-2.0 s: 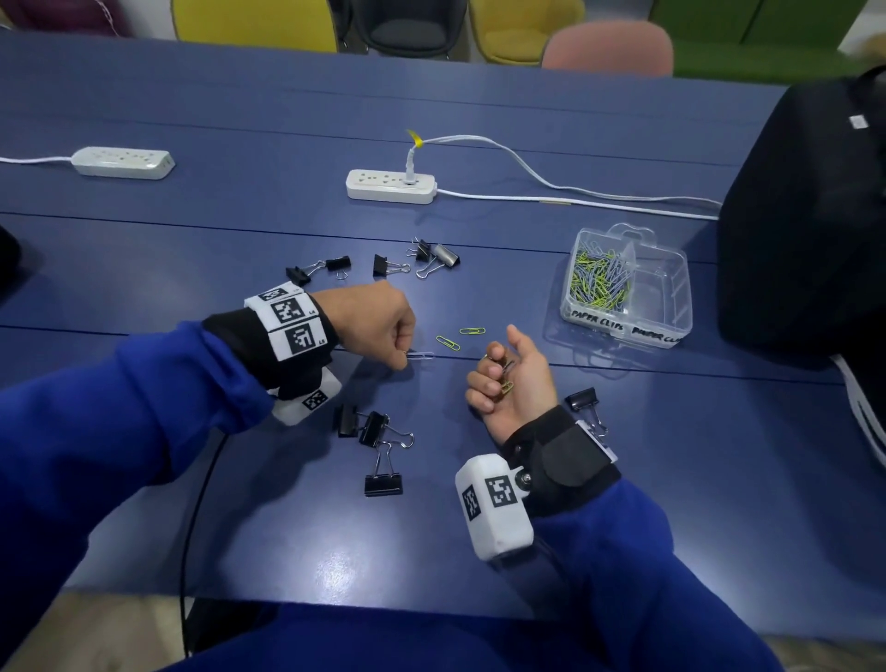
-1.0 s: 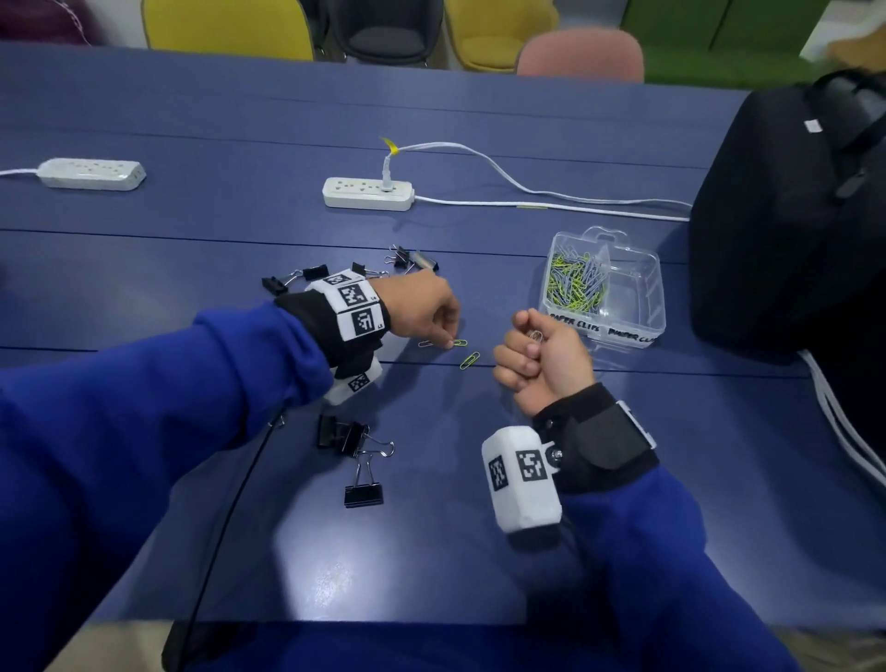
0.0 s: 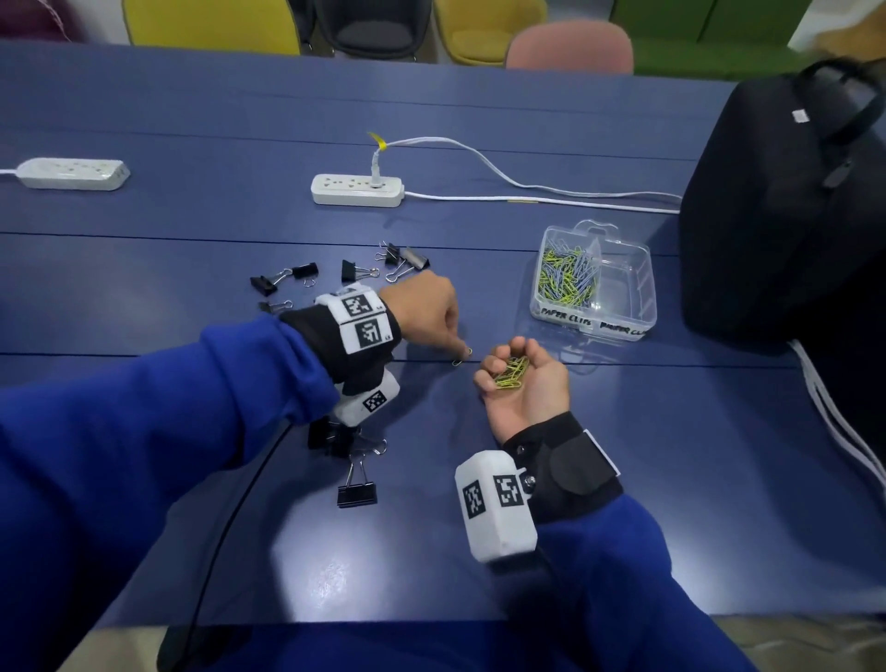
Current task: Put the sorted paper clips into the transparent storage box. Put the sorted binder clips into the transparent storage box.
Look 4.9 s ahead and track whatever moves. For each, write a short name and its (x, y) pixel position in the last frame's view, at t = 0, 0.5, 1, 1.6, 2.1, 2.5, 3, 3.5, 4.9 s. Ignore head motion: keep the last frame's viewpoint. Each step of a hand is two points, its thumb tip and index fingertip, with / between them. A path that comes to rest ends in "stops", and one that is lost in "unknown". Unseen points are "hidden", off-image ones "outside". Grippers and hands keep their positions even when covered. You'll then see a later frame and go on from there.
bunch of green and silver paper clips: (511, 373) (504, 380) (530, 328) (561, 267) hidden hidden hidden hidden hidden
black binder clip: (357, 493) (357, 493) (357, 493) (357, 493) (357, 493) (357, 493) (350, 497) (387, 475) hidden
black binder clip: (342, 441) (342, 441) (342, 441) (342, 441) (342, 441) (342, 441) (342, 441) (305, 412) (289, 399)
black binder clip: (320, 434) (320, 434) (320, 434) (320, 434) (320, 434) (320, 434) (320, 434) (275, 404) hidden
left hand: (468, 350)/(439, 342) (444, 354)/(432, 354) (501, 285)/(502, 280) (475, 318)/(468, 313) (417, 318)/(417, 314) (351, 317)/(354, 307) (297, 438)/(299, 408) (268, 432)/(287, 396) (301, 401)/(270, 389)
right hand: (520, 344)/(516, 345) (526, 352)/(513, 349) (559, 319)/(551, 341) (558, 216)/(551, 244) (448, 195)/(441, 239) (439, 265)/(415, 286) (340, 513)/(341, 457) (364, 501)/(359, 482) (457, 304)/(482, 310)

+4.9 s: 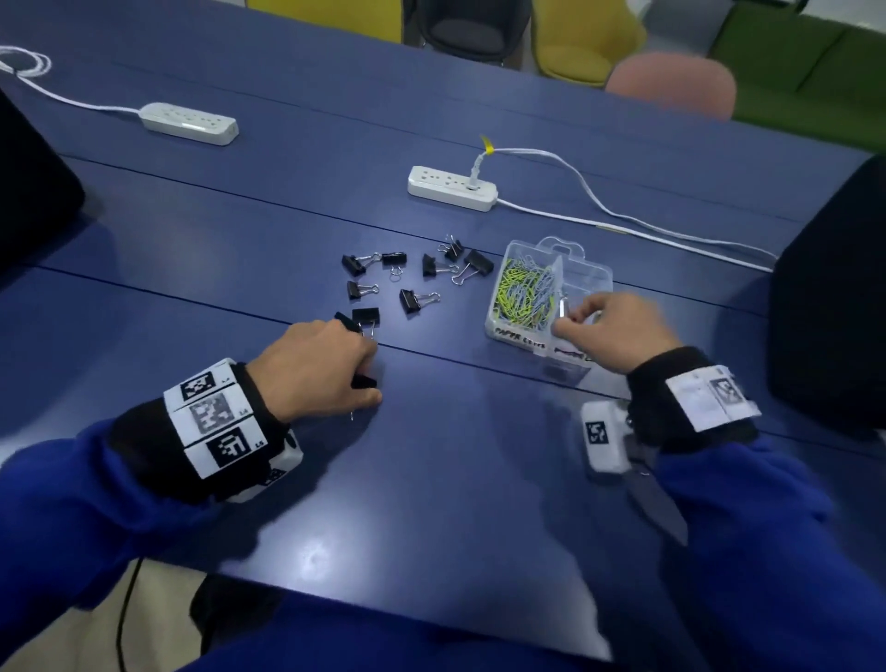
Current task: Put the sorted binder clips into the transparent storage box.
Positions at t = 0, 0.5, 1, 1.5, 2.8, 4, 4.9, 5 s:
black binder clip: (363, 381) (530, 315) hidden hidden hidden hidden hidden hidden
black binder clip: (410, 301) hidden hidden hidden (398, 298) (408, 300) (580, 298) hidden
black binder clip: (347, 323) hidden hidden hidden (341, 372) (327, 344) (334, 336) (342, 336)
left hand: (384, 386)/(356, 368) (563, 333)/(534, 303) (606, 305)/(599, 298) (461, 327)/(463, 316) (345, 383)/(372, 352) (371, 360)/(335, 328) (345, 339)/(324, 330) (352, 342)/(336, 333)
right hand: (552, 323)/(575, 333) (583, 282)/(583, 294) (620, 431)/(631, 409) (597, 438)/(608, 403) (378, 318)/(370, 300) (402, 309)/(417, 277) (562, 313)/(596, 323) (566, 309)/(596, 313)

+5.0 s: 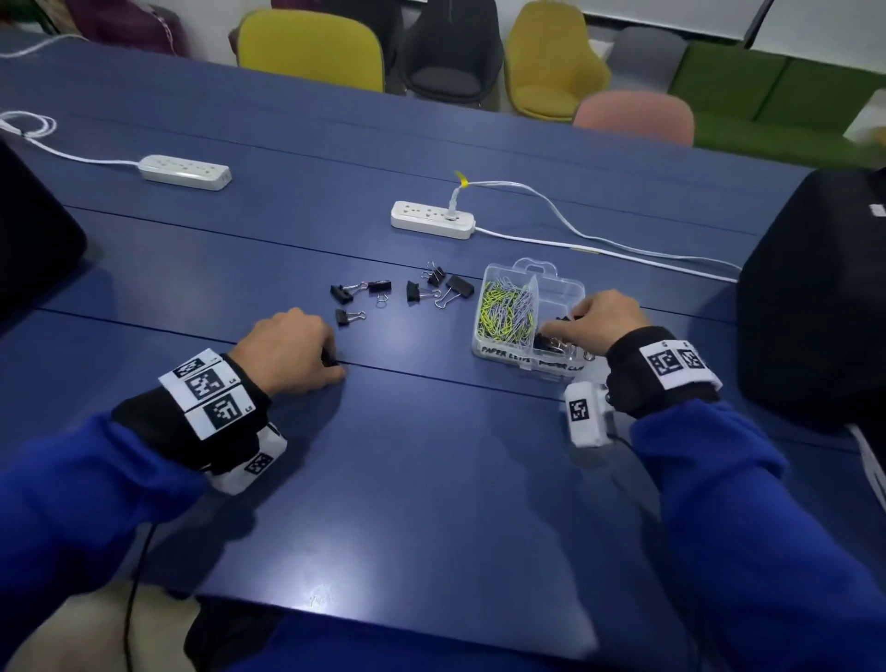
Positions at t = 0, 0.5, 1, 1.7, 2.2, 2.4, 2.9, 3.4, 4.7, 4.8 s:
black binder clip: (436, 276) (436, 276) (436, 276) (436, 276) (436, 276) (436, 276) (426, 271) (415, 265) (472, 259) hidden
black binder clip: (330, 358) (460, 301) hidden hidden hidden hidden hidden hidden hidden hidden
left hand: (341, 366)/(326, 359) (487, 320)/(469, 302) (571, 301)/(559, 286) (523, 260)/(522, 278) (357, 326)/(355, 298) (357, 323)/(362, 314) (349, 318)/(353, 309) (365, 329)/(354, 317) (345, 297)/(328, 296) (344, 291)/(332, 289)
right hand: (542, 325)/(571, 328) (556, 285)/(569, 296) (603, 300)/(604, 286) (587, 306)/(594, 296) (445, 286)/(440, 271) (442, 292)/(445, 278) (428, 326)/(434, 299) (410, 291)/(424, 270) (458, 231)/(460, 242) (431, 240)/(449, 250)

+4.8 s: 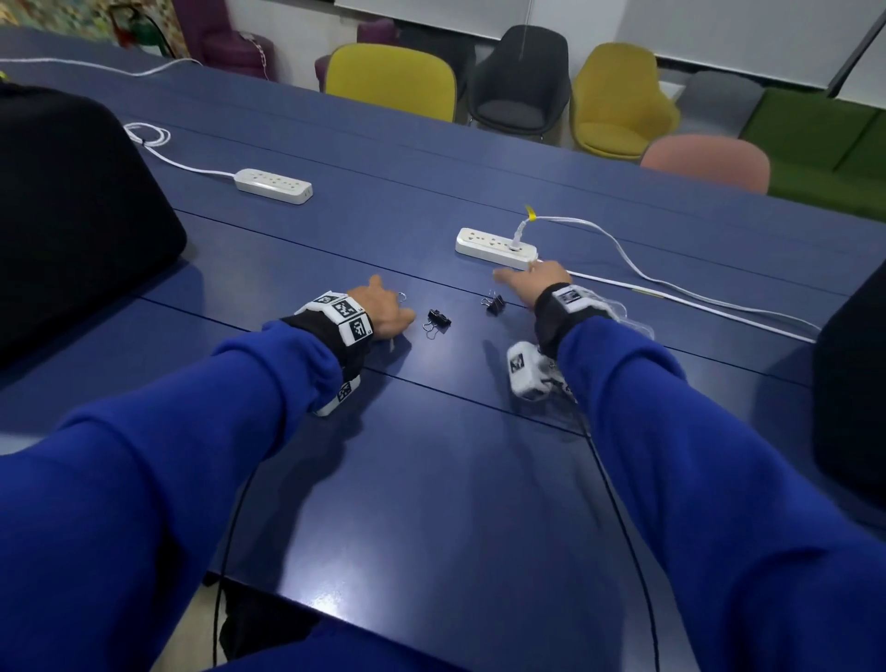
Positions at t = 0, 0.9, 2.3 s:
left hand: (408, 309)/(395, 306) (437, 328)/(430, 319) (633, 327)/(623, 310)
right hand: (498, 270)/(513, 281) (575, 293)/(606, 302) (642, 386)/(652, 358)

